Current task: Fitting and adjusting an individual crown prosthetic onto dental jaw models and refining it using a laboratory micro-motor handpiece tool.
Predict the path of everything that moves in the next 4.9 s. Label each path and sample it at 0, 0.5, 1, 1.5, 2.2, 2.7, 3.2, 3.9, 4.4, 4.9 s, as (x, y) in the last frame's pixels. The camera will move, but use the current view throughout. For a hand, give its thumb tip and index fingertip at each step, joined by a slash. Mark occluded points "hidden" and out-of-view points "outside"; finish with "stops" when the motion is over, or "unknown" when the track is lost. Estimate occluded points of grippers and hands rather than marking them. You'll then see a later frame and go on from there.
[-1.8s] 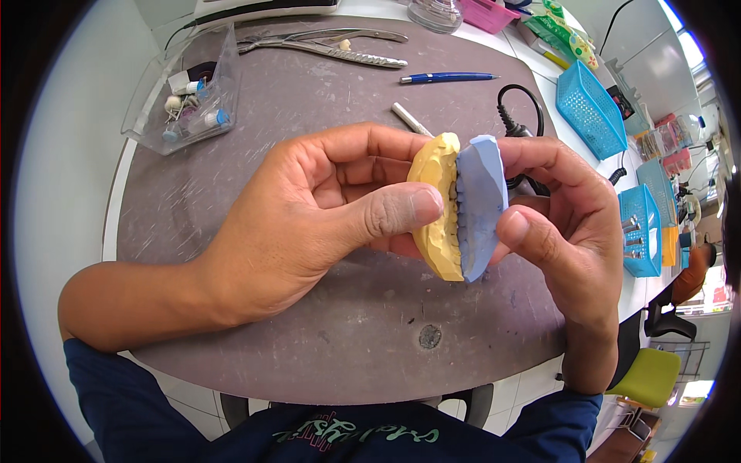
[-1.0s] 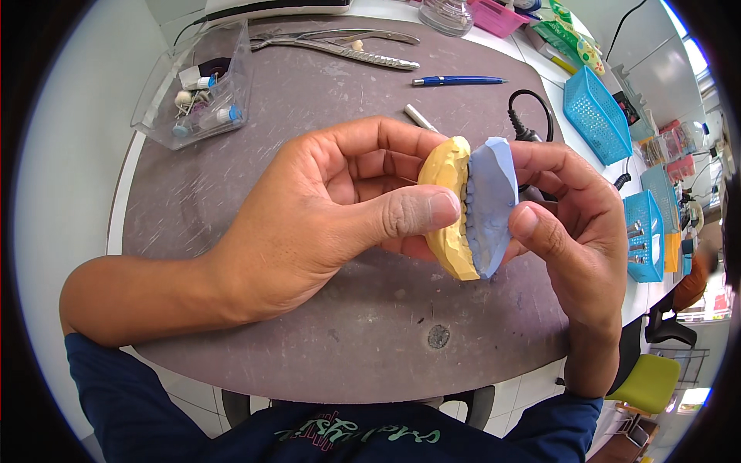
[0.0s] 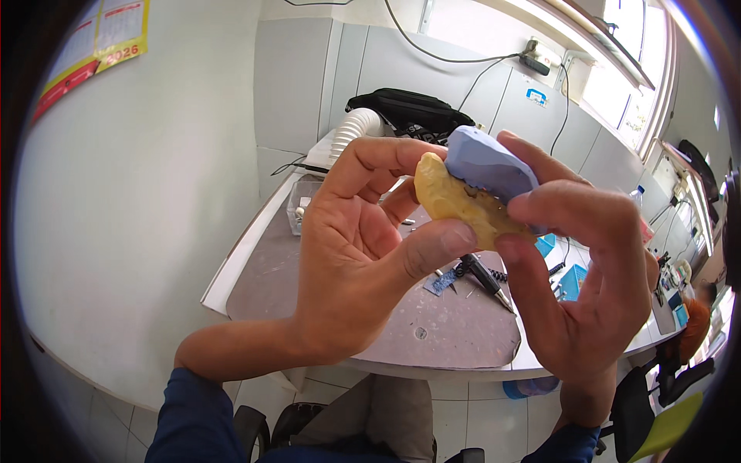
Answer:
yellow dental jaw model: (457, 203) (471, 247) (480, 214) (489, 222) (526, 219) (527, 238) (508, 245) (472, 284) (460, 256) (464, 260)
blue dental jaw model: (491, 164) (530, 205) (537, 167) (545, 180) (574, 172) (565, 202) (541, 205) (494, 253) (493, 250) (491, 245)
left hand: (453, 225)/(428, 144) (495, 305)/(451, 189) (476, 251)/(458, 168) (483, 255)/(471, 179) (512, 252)/(521, 179) (505, 254)/(497, 173) (483, 259)/(470, 179) (479, 284)/(481, 282) (462, 290)/(481, 298) (469, 298)/(438, 224)
right hand: (513, 233)/(527, 190) (534, 280)/(536, 240) (543, 254)/(546, 208) (551, 248)/(537, 200) (593, 260)/(581, 219) (568, 268)/(623, 170) (567, 248)/(580, 168) (514, 299)/(529, 238) (495, 293)/(501, 218) (489, 287)/(502, 220)

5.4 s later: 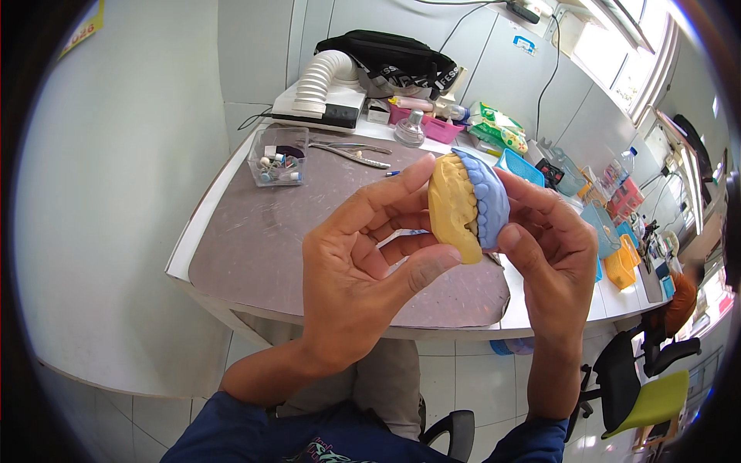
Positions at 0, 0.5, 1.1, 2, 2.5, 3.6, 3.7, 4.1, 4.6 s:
yellow dental jaw model: (452, 208) (451, 211) (448, 216) (438, 228) (453, 205) (462, 220) stops
blue dental jaw model: (486, 199) (487, 200) (482, 209) (470, 222) (486, 182) (500, 197) (500, 198) (498, 197) (493, 199)
left hand: (451, 261)/(423, 160) (449, 264)/(427, 164) (444, 269)/(428, 174) (437, 274)/(422, 185) (460, 251)/(429, 159) (478, 274)/(440, 160) (480, 276)/(439, 160) (481, 281)/(430, 157) (478, 280)/(431, 161)
right hand: (500, 229)/(499, 174) (509, 230)/(503, 175) (490, 246)/(493, 181) (478, 253)/(483, 191) (519, 221)/(501, 147) (532, 240)/(505, 155) (531, 239)/(503, 158) (527, 239)/(501, 161) (525, 241)/(499, 167)

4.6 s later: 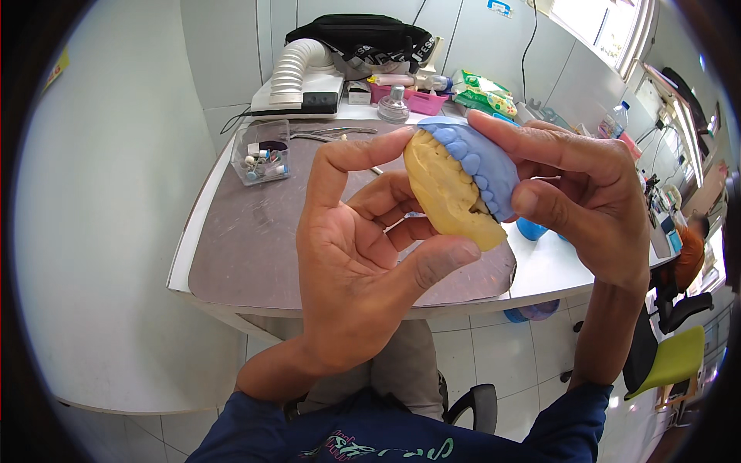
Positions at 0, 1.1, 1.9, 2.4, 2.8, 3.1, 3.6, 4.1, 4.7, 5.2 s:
yellow dental jaw model: (446, 192) (411, 223) (366, 234) stops
blue dental jaw model: (479, 162) (425, 190) (348, 216) stops
blue articulating paper strip: hidden hidden hidden (413, 197) (427, 203) (418, 195) (403, 226) (399, 233) (393, 231) (394, 230)
left hand: (474, 252)/(408, 131) (437, 252)/(369, 178) (356, 223)/(355, 204) (351, 232)/(348, 211) (352, 234)/(357, 204) (352, 233)/(355, 204) (354, 230)/(354, 204) (352, 231)/(352, 203) stops
right hand: (520, 204)/(482, 127) (462, 250)/(428, 156) (388, 235)/(350, 201) (411, 204)/(386, 172) (434, 199)/(423, 189) (423, 190)/(426, 185) (404, 212)/(402, 212) (399, 217)/(400, 214) stops

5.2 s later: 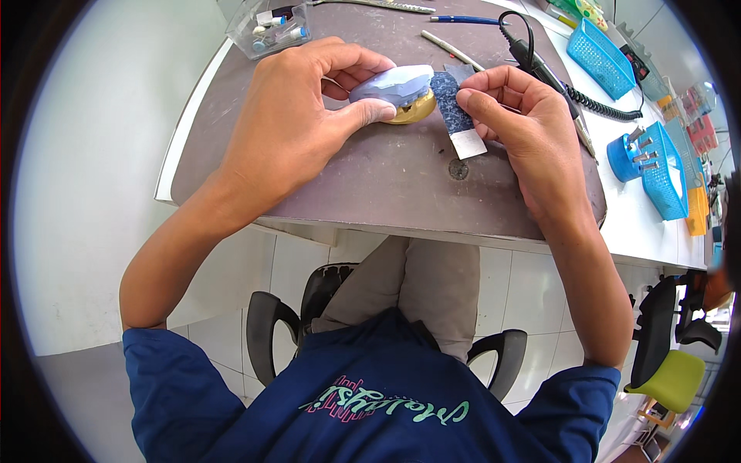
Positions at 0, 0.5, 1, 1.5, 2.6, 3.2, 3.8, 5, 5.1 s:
yellow dental jaw model: (411, 110) (400, 115) (400, 115) (401, 115) (414, 77) (412, 77) (408, 76) (408, 84) (407, 83)
blue dental jaw model: (394, 86) (393, 84) (394, 86) (397, 86) (442, 72) (453, 83) (454, 83) (454, 93) (455, 94)
blue articulating paper strip: (456, 113) (438, 124) (431, 134) (427, 134) (424, 121) (417, 142) (409, 144) (415, 154) (414, 154)
left hand: (385, 106)/(385, 69) (383, 103)/(385, 67) (388, 109)/(385, 69) (393, 108)/(390, 68) (414, 80)/(413, 61) (419, 88)/(418, 79) (415, 89)/(413, 79) (413, 109)/(403, 85) (414, 107)/(401, 83)
right hand: (467, 97)/(464, 97) (442, 103)/(444, 102) (438, 107)/(440, 108) (452, 94)/(435, 59) (454, 99)/(437, 52) (451, 130)/(445, 61) (451, 137)/(448, 64) (450, 157)/(443, 70) (449, 157)/(444, 70)

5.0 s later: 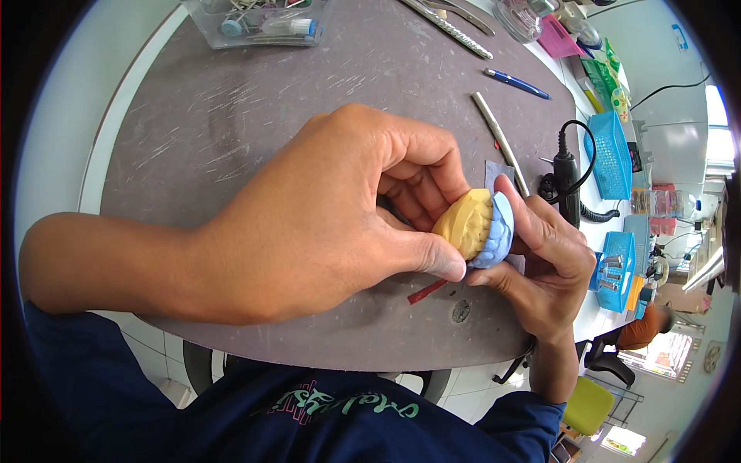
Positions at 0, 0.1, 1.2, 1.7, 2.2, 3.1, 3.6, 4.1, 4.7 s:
yellow dental jaw model: (462, 225) (463, 226) (447, 168) (456, 178) (455, 193) (459, 195) (442, 164) stops
blue dental jaw model: (497, 231) (496, 232) (559, 171) (494, 182) stops
blue articulating paper strip: (427, 291) (426, 292) (462, 270) stops
small tooth crown: hidden hidden hidden (468, 203) (461, 215) (456, 211) (489, 229) (525, 292) (520, 322)
black micro-motor handpiece: (567, 191) (567, 191) (567, 191) (567, 191) (567, 191) (567, 191) (567, 191) (567, 191) (582, 195)
left hand: (459, 273)/(453, 220) (461, 273)/(454, 220) (439, 190)/(458, 121) (448, 198)/(464, 143) (440, 221)/(475, 166) (435, 214)/(477, 160) (431, 196)/(471, 125) (522, 303)/(526, 273) (512, 334)/(527, 298)
right hand: (460, 295)/(493, 182) (459, 295)/(493, 183) (550, 207)/(576, 150) (488, 235)/(516, 196) (475, 235)/(491, 215) (476, 233)/(486, 214) (503, 237)/(521, 234) (540, 306)/(570, 295) (584, 225)/(574, 243)

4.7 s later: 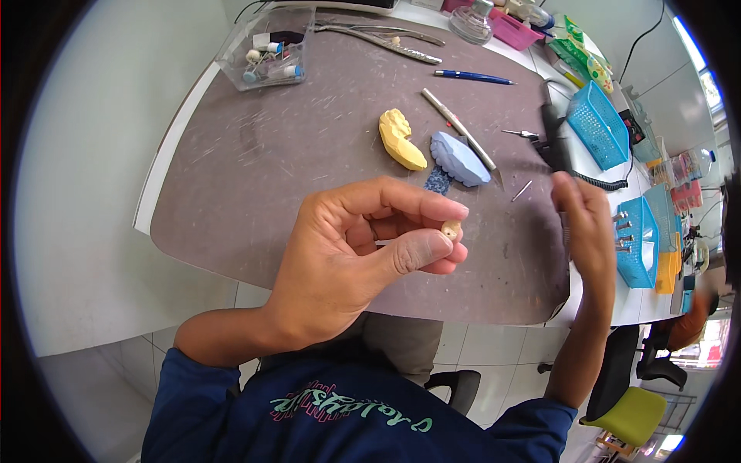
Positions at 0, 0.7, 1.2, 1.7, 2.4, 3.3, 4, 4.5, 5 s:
small tooth crown: (452, 230) (455, 263) stops
black micro-motor handpiece: (558, 156) (508, 341) (489, 348) (481, 345) (484, 342) stops
left hand: (443, 239)/(456, 210) (440, 270)/(456, 247) (447, 278)/(453, 261) (447, 278)/(449, 265) stops
right hand: (560, 179)/(563, 205) (464, 313)/(518, 291) (443, 327)/(504, 305) (437, 328)/(498, 306) (434, 331)/(505, 304) (447, 334)/(504, 302) stops

